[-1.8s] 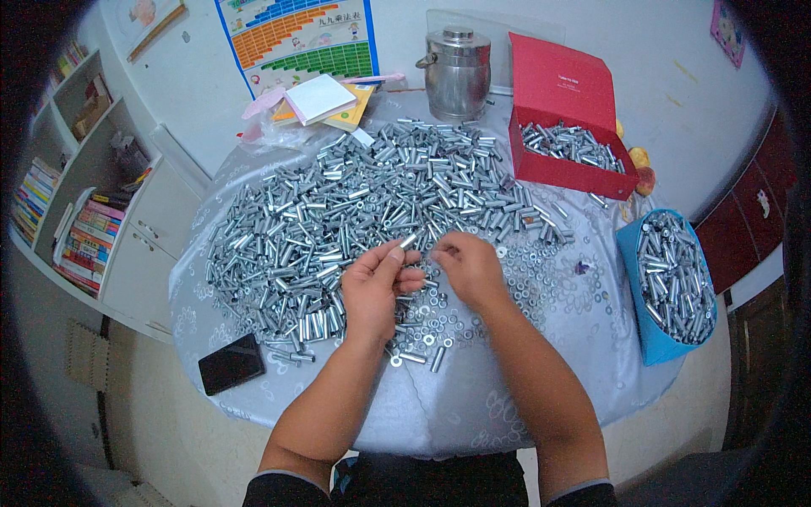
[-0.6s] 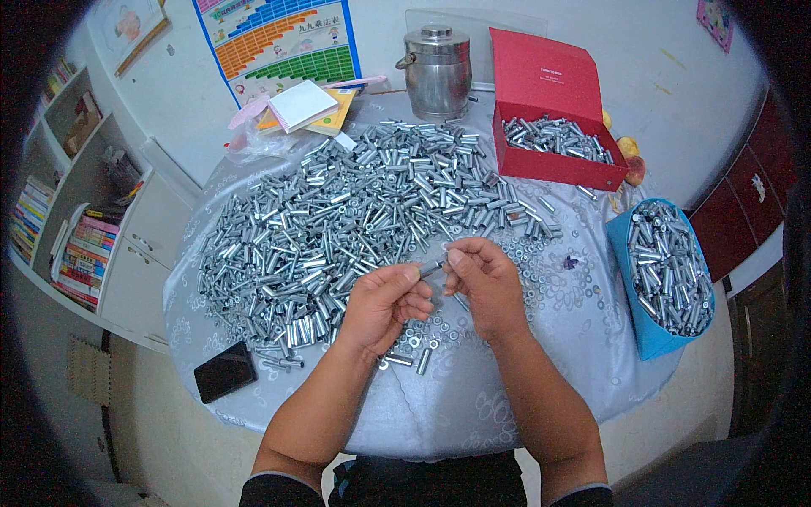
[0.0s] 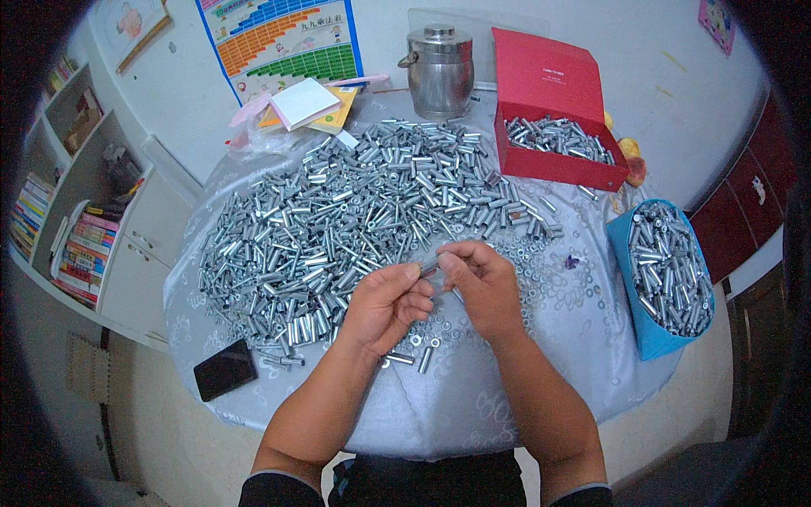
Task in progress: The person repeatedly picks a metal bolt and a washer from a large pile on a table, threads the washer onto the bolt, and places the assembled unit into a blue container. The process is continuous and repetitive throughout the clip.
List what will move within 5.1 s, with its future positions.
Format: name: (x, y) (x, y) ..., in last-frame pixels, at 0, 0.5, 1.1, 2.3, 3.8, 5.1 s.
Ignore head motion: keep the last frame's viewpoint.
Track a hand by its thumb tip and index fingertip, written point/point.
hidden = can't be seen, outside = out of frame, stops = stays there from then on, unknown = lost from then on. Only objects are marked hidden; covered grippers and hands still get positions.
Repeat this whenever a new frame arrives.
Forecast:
silver bolt with sleeve: (427, 270) (405, 252) (417, 256) (421, 259) (441, 275) (454, 289)
small metal washer: hidden (427, 263) (445, 243) (438, 248) hidden hidden
left hand: (403, 266)/(421, 273) (383, 254)/(399, 259) (394, 258)/(410, 264) (399, 261)/(415, 266) (423, 275)/(434, 276) (435, 291)/(447, 285)
right hand: (446, 258)/(441, 255) (432, 269)/(434, 264) (451, 243)/(450, 238) (450, 254)/(446, 245) (474, 281)/(475, 259) (474, 283)/(473, 296)

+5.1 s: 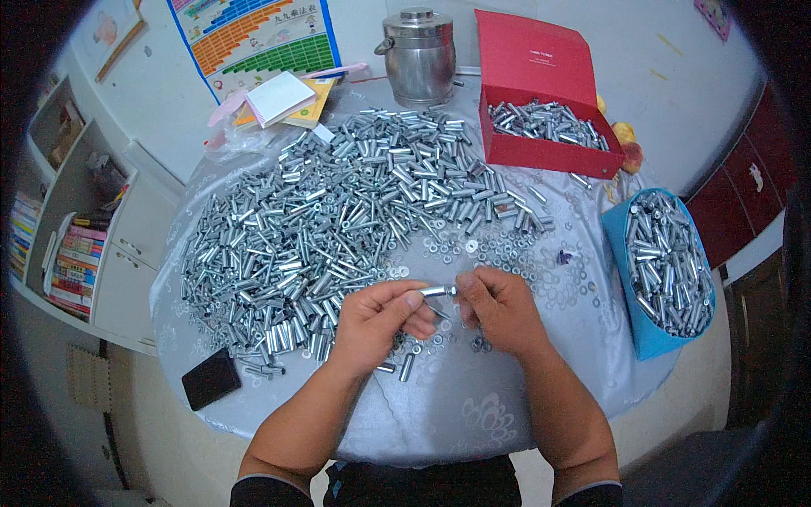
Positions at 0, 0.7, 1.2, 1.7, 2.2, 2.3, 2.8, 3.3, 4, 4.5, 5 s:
silver bolt with sleeve: (435, 292) (435, 292) (437, 295) (434, 284) (435, 287) (462, 290) (617, 298) (684, 277) hidden hidden hidden
silver threaded bolt: hidden hidden hidden hidden hidden hidden (432, 308) (432, 308) (432, 308) (426, 303) (432, 275)
left hand: (414, 295)/(427, 288) (414, 295)/(427, 286) (417, 299)/(428, 288) (411, 290)/(420, 277) (417, 292)/(423, 279) (440, 291)/(446, 279) (608, 293)/(610, 280) (673, 271)/(676, 262) (384, 273)/(385, 256) (387, 292)/(388, 278) (379, 271)/(387, 252)
right hand: (456, 285)/(457, 298) (454, 286)/(457, 297) (453, 291)/(455, 292) (453, 290)/(451, 282) (460, 299)/(459, 282) (482, 305)/(480, 287) (622, 320)/(627, 306) (683, 297)/(690, 291) (475, 267)/(482, 256) (431, 308)/(437, 300) (449, 268)/(453, 250)

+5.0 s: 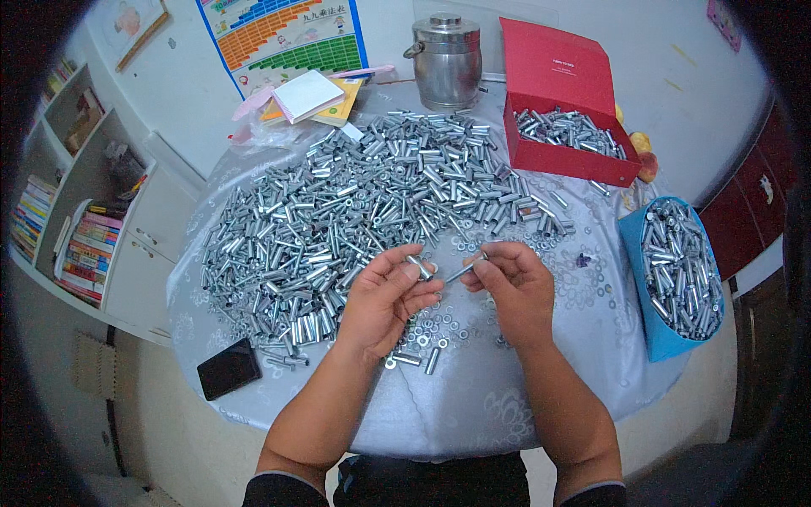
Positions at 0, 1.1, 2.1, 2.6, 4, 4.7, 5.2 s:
silver metal sleeve: (419, 267) (433, 276) (416, 260) (413, 259) (432, 274) (447, 282) (422, 260)
silver threaded bolt: (464, 270) (442, 285) (416, 252) (414, 251) (441, 267) (456, 279) (423, 252)
left hand: (411, 266)/(417, 248) (418, 272)/(428, 262) (416, 273)/(414, 251) (411, 269)/(408, 247) (428, 289)/(431, 268) (439, 300)/(444, 281) (422, 274)/(420, 255)
right hand: (478, 264)/(482, 248) (448, 294)/(455, 280) (482, 264)/(484, 251) (467, 247)/(469, 241) (473, 292)/(475, 283) (468, 272)/(466, 270) (498, 263)/(500, 258)

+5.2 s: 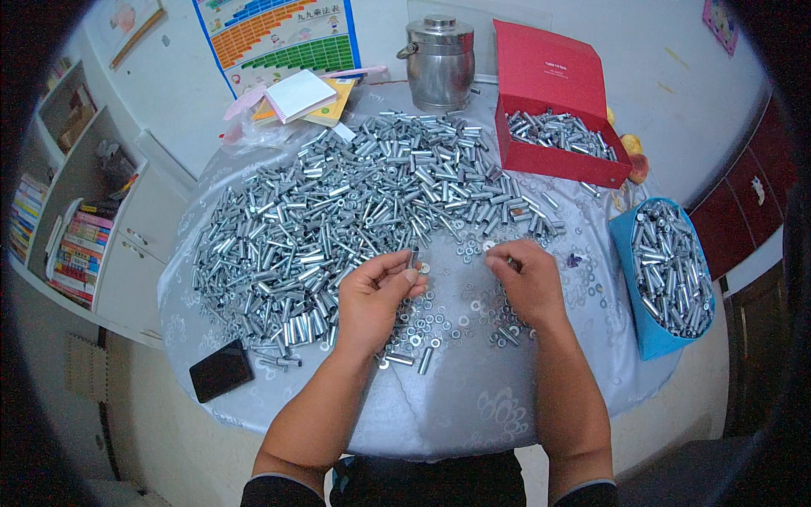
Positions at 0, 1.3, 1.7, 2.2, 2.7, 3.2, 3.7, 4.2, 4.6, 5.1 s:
silver metal sleeve: (414, 260) (440, 277) (440, 280) (436, 275) (436, 275) (440, 280) (440, 283) stops
silver threaded bolt: (416, 252) (449, 272) (449, 276) (446, 269) (446, 269) (449, 276) (446, 281) (448, 282) stops
small metal washer: (488, 255) (456, 267) (453, 273) hidden hidden hidden hidden hidden hidden hidden
small hex nut: hidden hidden hidden hidden (466, 262) (457, 273) (452, 278) (453, 281) (457, 278) (462, 282)
left hand: (414, 274)/(412, 255) (433, 294)/(434, 272) (432, 297)/(437, 277) (427, 292)/(433, 274) (430, 292)/(431, 273) (432, 297)/(436, 276) (431, 299)/(436, 279) stops
right hand: (489, 263)/(491, 258) (462, 262)/(461, 262) (458, 268)/(458, 268) (492, 256)/(494, 251) (467, 268)/(476, 257) (462, 280)/(461, 264) (455, 278)/(464, 277) (458, 282)/(464, 276) (456, 283)/(464, 279) (457, 282)/(465, 286)

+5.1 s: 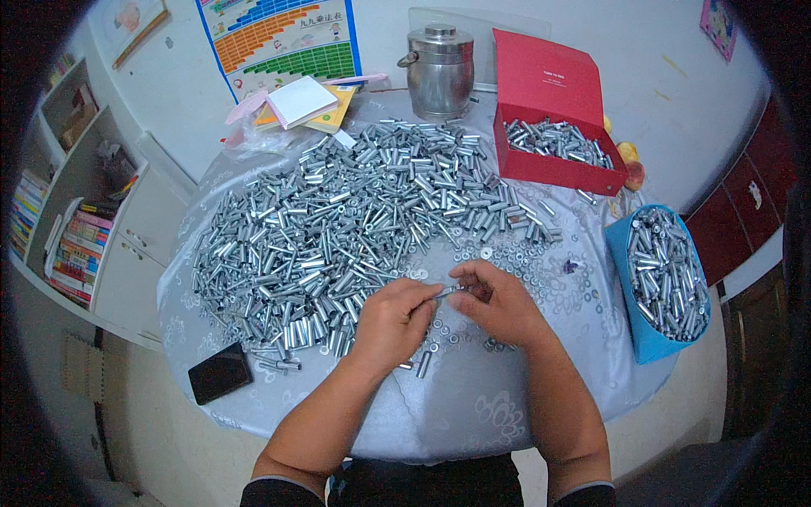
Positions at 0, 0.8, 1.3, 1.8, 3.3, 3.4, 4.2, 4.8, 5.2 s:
silver metal sleeve: (444, 292) (441, 295) (439, 294) (444, 289) (667, 287) (663, 285) hidden hidden hidden
silver threaded bolt: (452, 289) (448, 292) (445, 293) (452, 286) (671, 289) (667, 287) hidden hidden hidden
silver threaded bolt: hidden hidden hidden hidden hidden hidden hidden (448, 232) (528, 241)
left hand: (432, 306)/(436, 288) (431, 306)/(436, 289) (431, 305)/(435, 288) (434, 298)/(435, 288) (645, 287)/(653, 273) (644, 288)/(652, 272) (436, 274)/(433, 259) (386, 260)/(383, 249) (398, 263)/(395, 254)
right hand: (456, 288)/(463, 292) (457, 285)/(465, 288) (456, 288)/(462, 289) (460, 286)/(460, 284) (664, 297)/(679, 288) (665, 296)/(679, 289) (589, 261)/(601, 256) (457, 242)/(461, 232) (522, 248)/(529, 233)

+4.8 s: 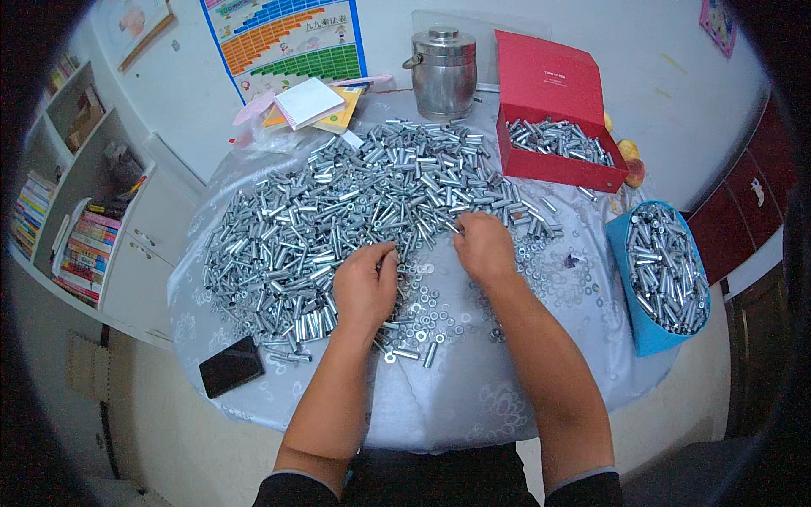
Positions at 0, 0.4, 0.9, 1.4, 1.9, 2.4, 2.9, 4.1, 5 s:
silver metal sleeve: hidden hidden hidden (484, 232) (471, 271) (464, 274) (457, 275) (439, 258) (457, 269)
silver threaded bolt: (452, 228) (529, 236) (529, 235) (533, 232) (505, 255) (488, 260) (468, 282) (439, 249) (461, 259)
left hand: (393, 255)/(390, 245) (404, 258)/(401, 250) (475, 240)/(469, 234) (480, 241)/(474, 235) (468, 283)/(467, 270) (461, 285)/(463, 272) (440, 267)/(451, 265) (440, 269)/(435, 249) (453, 285)/(454, 264)
right hand: (461, 238)/(465, 229) (524, 244)/(531, 229) (522, 250)/(532, 227) (526, 245)/(533, 225) (516, 248)/(518, 234) (501, 259)/(500, 246) (470, 289)/(471, 278) (469, 236)/(481, 234) (491, 254)/(487, 254)

